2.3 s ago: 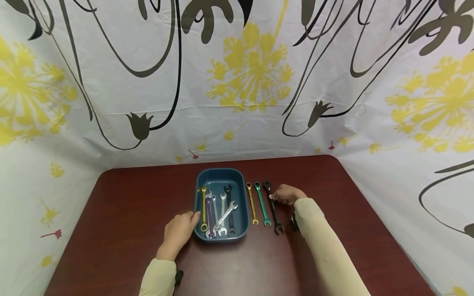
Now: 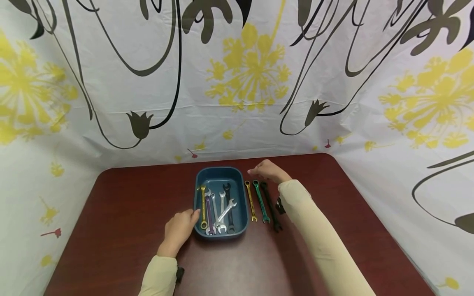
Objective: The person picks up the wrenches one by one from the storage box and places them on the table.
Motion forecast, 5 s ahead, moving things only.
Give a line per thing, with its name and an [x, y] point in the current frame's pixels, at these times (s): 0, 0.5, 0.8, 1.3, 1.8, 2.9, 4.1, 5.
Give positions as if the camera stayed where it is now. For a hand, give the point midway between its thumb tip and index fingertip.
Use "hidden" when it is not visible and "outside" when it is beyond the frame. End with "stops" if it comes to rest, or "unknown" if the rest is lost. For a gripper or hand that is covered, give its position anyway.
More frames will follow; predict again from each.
right hand: [259, 174] [243, 169] [231, 175] [222, 178] [217, 188] [215, 204] [215, 208] [217, 201]

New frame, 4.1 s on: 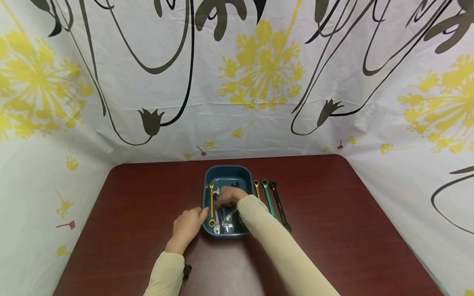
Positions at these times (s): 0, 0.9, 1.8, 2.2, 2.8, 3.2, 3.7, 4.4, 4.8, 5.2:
purple ratchet wrench: [218, 213] [220, 209] [238, 192] [250, 190] [267, 193] [278, 201] [286, 203] stops
right hand: [223, 207] [226, 200] [246, 185] [258, 181] [275, 185] [285, 193] [292, 197] stops

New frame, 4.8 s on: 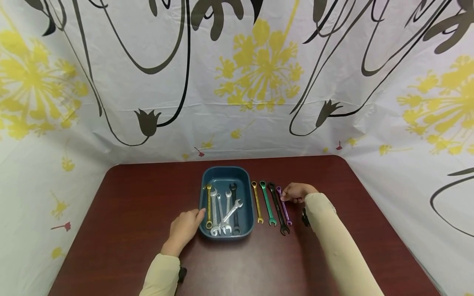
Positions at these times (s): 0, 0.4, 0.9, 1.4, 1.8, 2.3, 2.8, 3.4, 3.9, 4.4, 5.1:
right hand: [289, 198] [287, 200] [289, 200] [289, 201] [286, 191] [275, 182] [260, 177] [240, 179] [228, 183] [225, 189] [228, 196]

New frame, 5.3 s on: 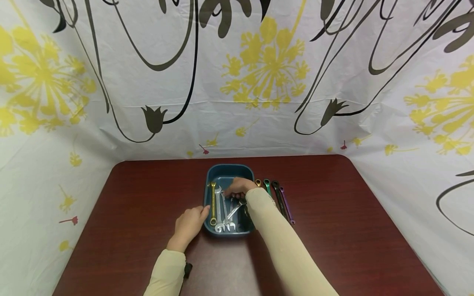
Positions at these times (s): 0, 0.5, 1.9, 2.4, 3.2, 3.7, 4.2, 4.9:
small silver combination wrench: [224, 208] [224, 208] [224, 208] [225, 209] [228, 201] [235, 196] [246, 191] [273, 191]
right hand: [231, 196] [233, 201] [231, 204] [232, 203] [236, 196] [242, 191] [254, 185] [279, 187]

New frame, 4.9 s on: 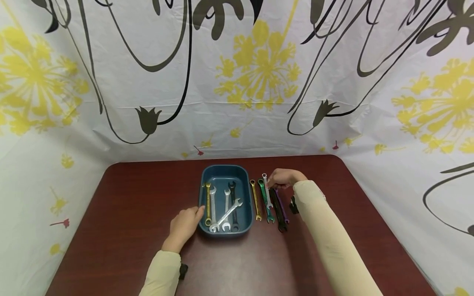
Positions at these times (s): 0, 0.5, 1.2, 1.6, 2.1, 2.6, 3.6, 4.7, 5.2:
small silver combination wrench: [267, 191] [279, 196] [287, 203] stops
right hand: [273, 187] [285, 191] [293, 198] [292, 199] [293, 200] [293, 200] [269, 175] [230, 171] [225, 178]

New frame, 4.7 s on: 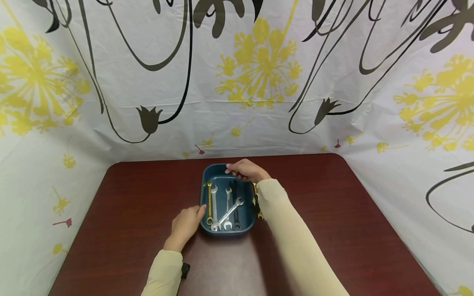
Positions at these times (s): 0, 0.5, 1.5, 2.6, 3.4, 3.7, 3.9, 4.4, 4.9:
large silver open-end wrench: [214, 208] [214, 208] [214, 208] [213, 208] [216, 207] [217, 208] [219, 208] [222, 201] [227, 190]
right hand: [231, 170] [226, 177] [224, 197] [219, 204] [221, 204] [222, 204] [222, 203] [228, 196] [232, 186]

